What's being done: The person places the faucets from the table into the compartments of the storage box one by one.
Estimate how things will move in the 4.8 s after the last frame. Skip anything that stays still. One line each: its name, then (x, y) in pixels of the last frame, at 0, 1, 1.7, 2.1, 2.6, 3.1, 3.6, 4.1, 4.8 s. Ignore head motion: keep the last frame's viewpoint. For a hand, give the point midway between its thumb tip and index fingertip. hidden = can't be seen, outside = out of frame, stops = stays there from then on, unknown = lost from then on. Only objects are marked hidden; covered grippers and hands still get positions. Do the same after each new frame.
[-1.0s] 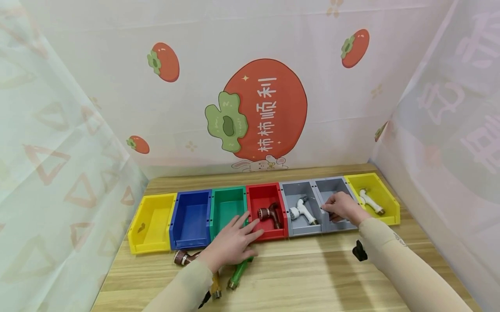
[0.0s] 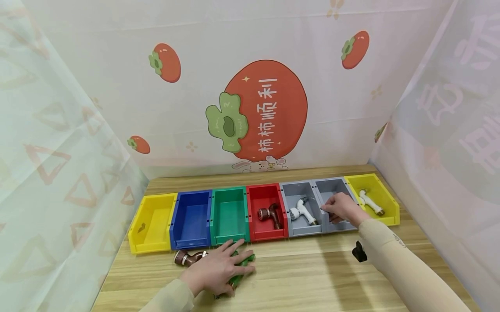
green faucet: (240, 269) (242, 269) (242, 269) (245, 270) (247, 261) (244, 246) (238, 233) (235, 221) (236, 213)
left hand: (242, 283) (241, 287) (241, 284) (243, 286) (246, 277) (243, 263) (238, 248) (236, 232) (238, 222)

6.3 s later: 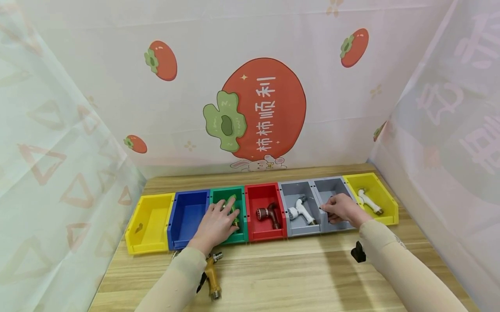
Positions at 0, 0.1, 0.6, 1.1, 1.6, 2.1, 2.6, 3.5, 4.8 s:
left hand: (235, 220) (235, 221) (235, 223) (228, 232) (225, 247) (221, 272) (220, 293) stops

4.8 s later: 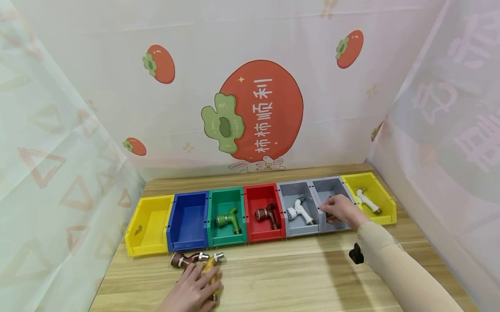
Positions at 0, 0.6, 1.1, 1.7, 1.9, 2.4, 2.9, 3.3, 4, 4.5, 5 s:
yellow faucet: (211, 272) (201, 241) (190, 219) (188, 213) (189, 213) (190, 214) (190, 215) (191, 216) (193, 223) stops
left hand: (216, 296) (209, 261) (199, 235) (197, 227) (197, 227) (198, 228) (199, 229) (199, 230) (193, 242) (191, 273) (186, 289)

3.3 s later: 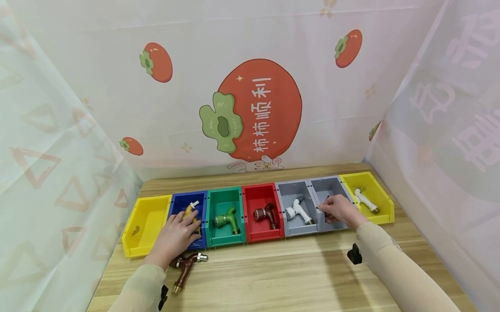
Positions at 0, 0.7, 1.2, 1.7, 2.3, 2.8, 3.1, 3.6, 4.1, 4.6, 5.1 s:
brown faucet with silver nozzle: (186, 264) (186, 264) (186, 264) (184, 268) (184, 268) (185, 272) (188, 267) (176, 243) (159, 224) (153, 219) hidden
left hand: (197, 230) (191, 243) (190, 273) (184, 290) (186, 289) (187, 293) (190, 289) (180, 261) (164, 239) (156, 233) unknown

